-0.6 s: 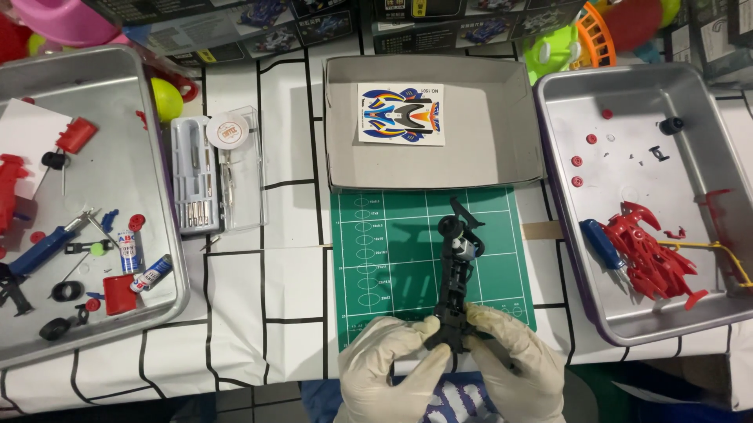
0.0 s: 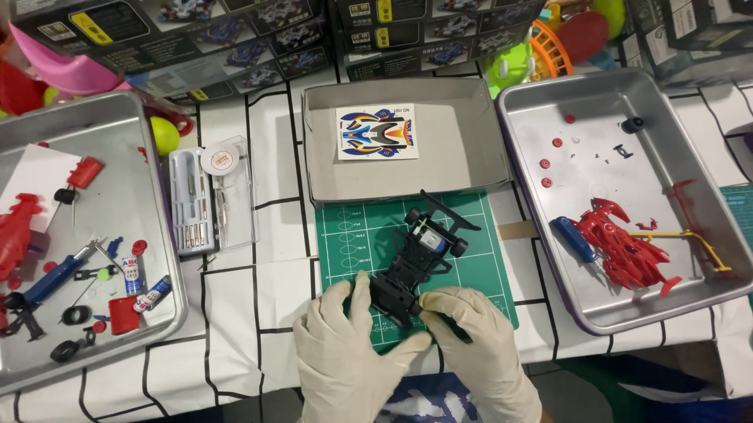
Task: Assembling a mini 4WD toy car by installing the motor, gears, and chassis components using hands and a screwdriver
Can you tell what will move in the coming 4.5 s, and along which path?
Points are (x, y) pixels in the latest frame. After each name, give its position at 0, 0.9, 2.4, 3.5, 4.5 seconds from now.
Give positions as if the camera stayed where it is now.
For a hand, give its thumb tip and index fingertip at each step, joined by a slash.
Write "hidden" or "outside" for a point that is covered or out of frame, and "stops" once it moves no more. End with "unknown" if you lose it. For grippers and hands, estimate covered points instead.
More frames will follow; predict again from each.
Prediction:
black toy car chassis: (418, 261) (417, 292) (409, 303) (409, 302) (401, 295)
small black wheel: (633, 125) (651, 127) (395, 260) (388, 263) (386, 261)
left hand: (425, 333)/(359, 274) (368, 322)/(379, 256) (379, 325)/(382, 279) (380, 322)/(381, 280) (381, 342)/(374, 272)
right hand: (423, 310)/(426, 303) (676, 138)/(657, 125) (403, 271)/(384, 255) (402, 276)/(386, 259) (389, 336)/(382, 255)

